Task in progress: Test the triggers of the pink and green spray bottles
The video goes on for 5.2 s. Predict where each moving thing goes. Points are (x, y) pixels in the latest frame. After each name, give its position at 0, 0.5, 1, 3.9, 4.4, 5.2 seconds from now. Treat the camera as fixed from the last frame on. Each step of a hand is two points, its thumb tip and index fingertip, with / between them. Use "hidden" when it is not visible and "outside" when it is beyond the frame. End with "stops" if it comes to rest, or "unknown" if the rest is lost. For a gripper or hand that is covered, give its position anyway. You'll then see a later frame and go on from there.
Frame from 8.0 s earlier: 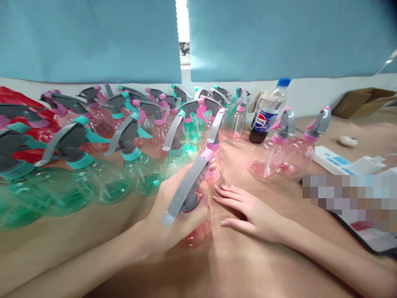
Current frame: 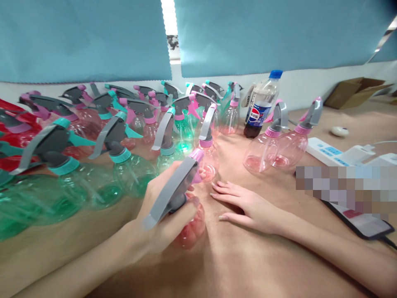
pink spray bottle with gray trigger: hidden hidden (186, 209) hidden (204, 210) (258, 176)
right hand: (223, 222)/(211, 196) (223, 222)/(211, 196) (223, 222)/(211, 196) (223, 220)/(212, 198) (226, 214)/(217, 194) (253, 190)/(255, 165)

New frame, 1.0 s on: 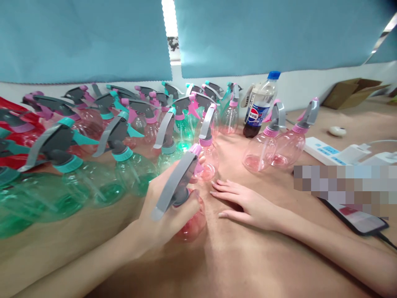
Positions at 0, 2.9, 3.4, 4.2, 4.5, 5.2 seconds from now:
pink spray bottle with gray trigger: (187, 204) hidden (203, 205) (255, 173) (244, 158) (236, 149)
right hand: (222, 219)/(210, 194) (223, 217)/(212, 196) (226, 211)/(217, 192) (251, 187)/(253, 163) (242, 167)/(245, 143) (235, 156)/(238, 132)

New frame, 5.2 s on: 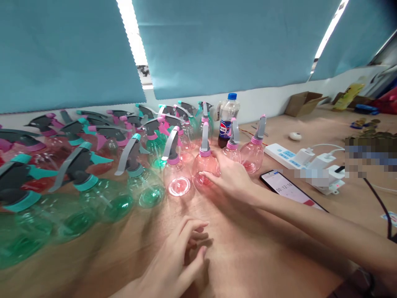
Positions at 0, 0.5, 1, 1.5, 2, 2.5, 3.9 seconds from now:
pink spray bottle with gray trigger: (232, 151) (232, 151) (230, 157) (249, 184) (214, 215) (159, 238) (155, 224)
left hand: (200, 248)/(208, 231) (212, 226)/(217, 216) (226, 224)/(226, 216) (230, 210)/(227, 199) (227, 212)/(216, 180) (158, 215)/(158, 215) (157, 204)/(155, 204)
right hand: (205, 172)/(207, 149) (242, 164)/(243, 156) (227, 155)/(229, 145) (246, 189)/(247, 172) (198, 239)/(203, 206) (151, 270)/(162, 217) (194, 237)/(184, 213)

